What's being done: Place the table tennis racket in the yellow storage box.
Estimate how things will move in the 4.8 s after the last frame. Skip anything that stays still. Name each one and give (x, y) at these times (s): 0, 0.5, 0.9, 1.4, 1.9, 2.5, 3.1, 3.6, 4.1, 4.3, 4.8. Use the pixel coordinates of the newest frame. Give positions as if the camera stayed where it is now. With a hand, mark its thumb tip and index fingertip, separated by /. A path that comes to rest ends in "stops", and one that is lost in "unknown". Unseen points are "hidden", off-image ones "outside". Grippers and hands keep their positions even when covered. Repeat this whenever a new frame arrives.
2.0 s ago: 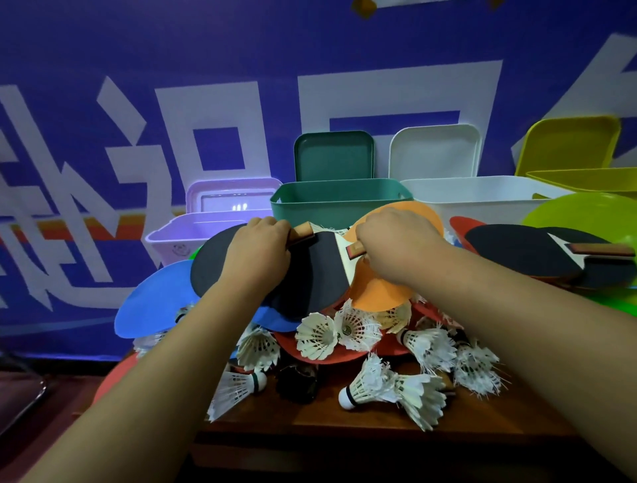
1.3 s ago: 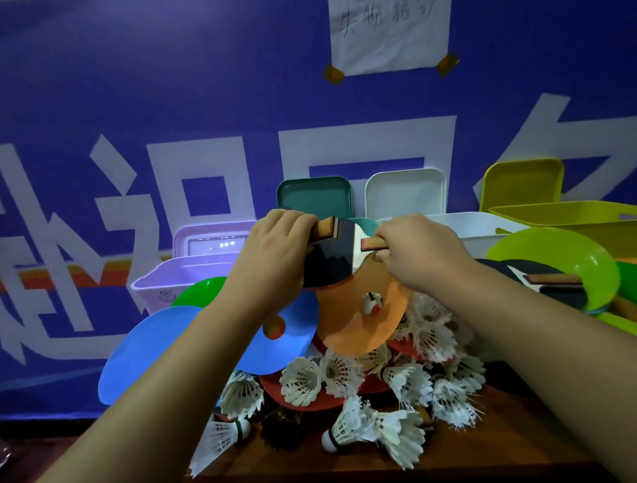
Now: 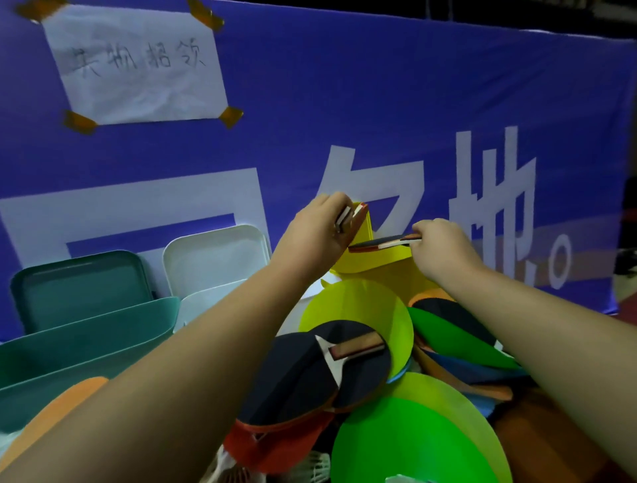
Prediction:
black and red table tennis racket: (350, 217) (367, 254) (388, 256) hidden hidden hidden hidden hidden hidden hidden hidden
black and red table tennis racket: (378, 243) (387, 245) (401, 255) (405, 251) (378, 258) hidden hidden hidden hidden hidden hidden
orange disc cone: (55, 413) (55, 413) (55, 413) (55, 413) (55, 413) (55, 413) (55, 413) (55, 413) outside outside (54, 432)
left hand: (353, 225)/(350, 215) (368, 237)/(369, 227) (375, 258)/(380, 232) (359, 262)/(355, 267) (348, 261)/(341, 267) (327, 298)/(320, 301) (226, 416)/(224, 405) (200, 378)/(208, 372) (31, 451)/(129, 397) (92, 435)/(108, 410) outside
right hand: (419, 238)/(416, 233) (406, 242)/(403, 240) (416, 247)/(414, 242) (415, 222)/(413, 215) (366, 234)/(382, 235) (370, 282)/(368, 288) (327, 376)/(318, 339) (255, 425)/(270, 367) (237, 436)/(243, 401) (172, 455)/(189, 444) (115, 404)/(137, 431)

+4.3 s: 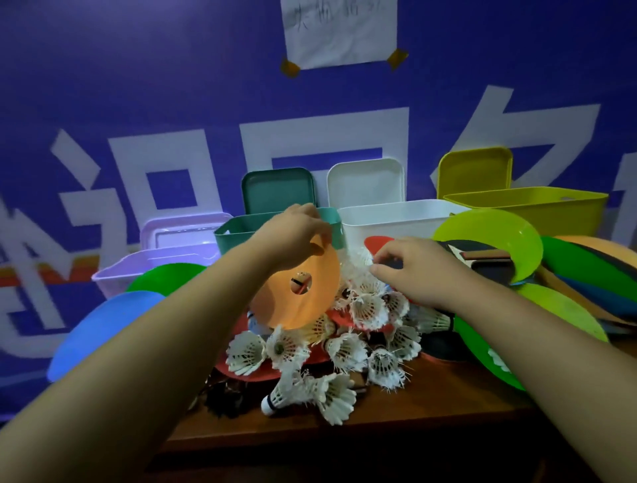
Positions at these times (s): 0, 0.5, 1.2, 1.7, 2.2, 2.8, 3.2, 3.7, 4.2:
orange disc cone: (299, 282) (306, 245) (307, 215) (360, 194) (431, 181) (396, 203) hidden hidden hidden
blue disc cone: (234, 316) (234, 316) (208, 289) (272, 199) (359, 186) hidden hidden hidden hidden
blue disc cone: (99, 329) (99, 329) (99, 329) (99, 329) (99, 329) (99, 329) (99, 329) (99, 329) (49, 320)
left hand: (323, 250)/(330, 241) (266, 225)/(262, 202) (185, 249)/(185, 255) (229, 206)/(231, 210) (322, 195)/(326, 195) (324, 213)/(326, 210) (252, 234)/(257, 236) (101, 294)/(105, 291) (86, 370)/(100, 354)
right hand: (370, 266)/(374, 267) (340, 234)/(349, 252) (333, 229)/(330, 229) (379, 204)/(376, 207) (453, 192)/(447, 195) (425, 198)/(423, 202) (339, 196)/(326, 201) (195, 280)/(190, 285) (204, 279)/(195, 258)

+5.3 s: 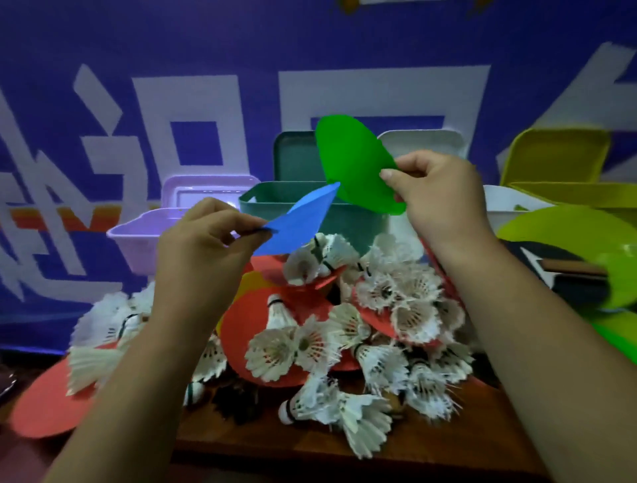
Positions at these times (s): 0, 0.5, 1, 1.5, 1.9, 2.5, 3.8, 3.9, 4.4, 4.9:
black and red table tennis racket: (518, 261) (518, 261) (518, 261) (518, 261) (518, 261) (527, 265) outside outside outside outside
black and red table tennis racket: (577, 285) (577, 285) (577, 285) (577, 285) (577, 285) (577, 285) outside outside outside outside
blue disc cone: (297, 221) (433, 183) (460, 195) hidden hidden hidden hidden hidden hidden hidden
green disc cone: (358, 164) (509, 150) (533, 148) (496, 171) hidden hidden hidden hidden hidden hidden
left hand: (264, 236)/(262, 230) (400, 180)/(402, 171) (432, 187)/(441, 183) (424, 203)/(433, 209) (425, 202)/(433, 207) (491, 263)/(476, 245) (554, 219)/(518, 232) (575, 201)/(527, 222) (627, 161)/(592, 175) (604, 194)/(585, 198)
right hand: (385, 169)/(385, 169) (534, 163)/(535, 162) (567, 175)/(570, 172) (531, 184)/(521, 185) (532, 190)/(516, 179) (561, 277)/(562, 275) outside outside outside outside

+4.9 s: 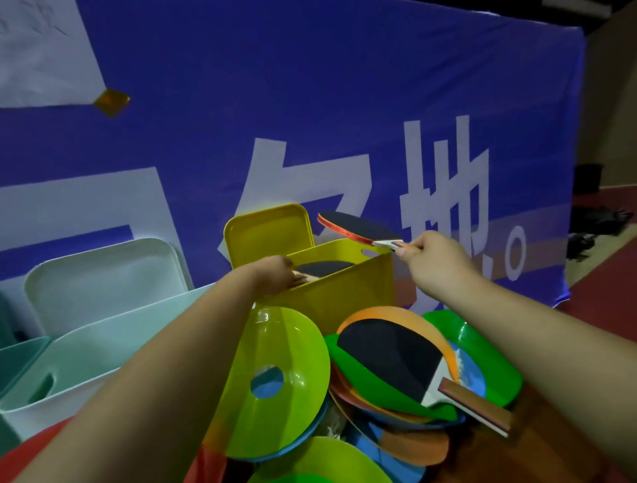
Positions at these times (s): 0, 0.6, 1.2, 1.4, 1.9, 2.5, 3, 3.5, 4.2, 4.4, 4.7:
black and red table tennis racket: (356, 228) (340, 249) hidden hidden hidden hidden hidden hidden hidden hidden hidden
black and red table tennis racket: (393, 359) (393, 359) (393, 359) (393, 359) (393, 359) (403, 357) (391, 333) (337, 258) (309, 249) (299, 249) (301, 275)
green disc cone: (373, 383) (373, 383) (373, 383) (373, 383) (373, 383) (392, 399) (405, 388) (394, 351) (173, 311) hidden hidden
left hand: (296, 272)/(289, 277) (288, 273)/(279, 269) (290, 274)/(285, 280) (288, 277)/(283, 279) (298, 268)/(288, 270) (365, 385)/(367, 360) (344, 397)/(359, 376) (335, 332)/(342, 320) (145, 303)/(160, 293) (176, 331)/(166, 345) (171, 327)/(167, 346)
right hand: (400, 242)/(406, 253) (372, 251)/(382, 243) (355, 252)/(337, 249) (356, 251)/(344, 254) (410, 270)/(394, 269) (451, 397)/(456, 383) (462, 337)/(451, 337) (406, 262)/(396, 262) (344, 237)/(350, 243) (336, 241)/(341, 244) (332, 253)/(335, 256)

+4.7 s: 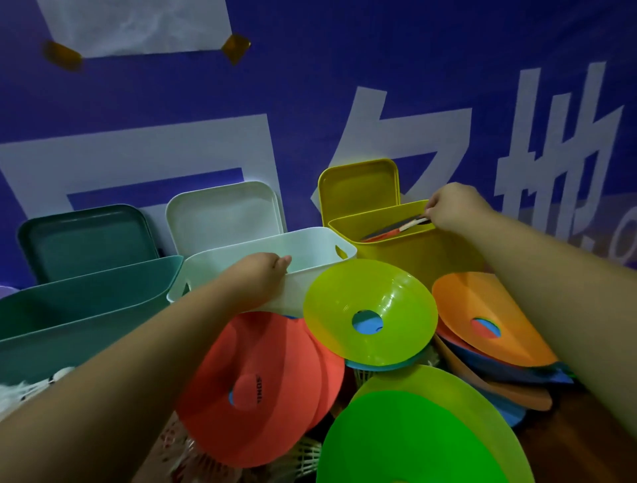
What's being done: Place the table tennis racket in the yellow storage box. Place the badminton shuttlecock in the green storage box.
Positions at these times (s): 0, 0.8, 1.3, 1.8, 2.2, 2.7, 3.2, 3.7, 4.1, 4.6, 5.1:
white feather shuttlecock: outside outside outside outside (398, 469) outside (113, 442) outside (20, 248) (52, 273) hidden
left hand: (284, 258)/(278, 275) (284, 253)/(277, 273) (277, 263)/(263, 264) outside outside outside outside outside outside outside outside
right hand: (431, 209)/(432, 213) (440, 218)/(432, 227) (405, 260)/(388, 267) (361, 451)/(352, 456) (415, 462)/(405, 447) outside/(196, 481) (111, 430)/(114, 405) outside (57, 267)/(36, 287) (60, 310)/(61, 281) outside

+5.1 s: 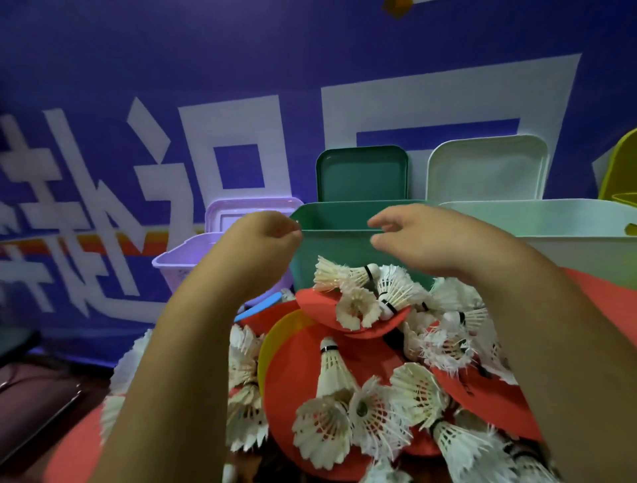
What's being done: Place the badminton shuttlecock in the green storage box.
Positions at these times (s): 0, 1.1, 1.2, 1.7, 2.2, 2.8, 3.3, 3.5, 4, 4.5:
white plastic shuttlecock: hidden (199, 467) (201, 469) (216, 347) (320, 211) hidden hidden hidden hidden hidden
white feather shuttlecock: (322, 431) (330, 431) (326, 426) (358, 272) (432, 191) hidden hidden hidden hidden hidden
white feather shuttlecock: (357, 308) (357, 308) (357, 308) (357, 308) (357, 308) (357, 308) (359, 304) (350, 283) (336, 199) hidden
white feather shuttlecock: (397, 290) (397, 290) (397, 290) (397, 290) (397, 290) (397, 290) (393, 294) (398, 289) (411, 212) (423, 198)
left hand: (294, 226)/(301, 233) outside/(206, 455) outside/(205, 462) (243, 365)/(226, 347) (337, 191)/(323, 215) (330, 213)/(311, 203) (356, 285)/(348, 288) (334, 268)/(333, 275) (318, 199)/(323, 197) (324, 219)/(329, 211)
right hand: (374, 232)/(365, 215) (306, 415)/(293, 429) (303, 406)/(290, 425) (357, 253)/(349, 253) (457, 200)/(436, 173) (418, 222)/(403, 203) (408, 289)/(383, 276) (401, 275)/(389, 271) (423, 201)/(413, 191) (424, 211)/(416, 170)

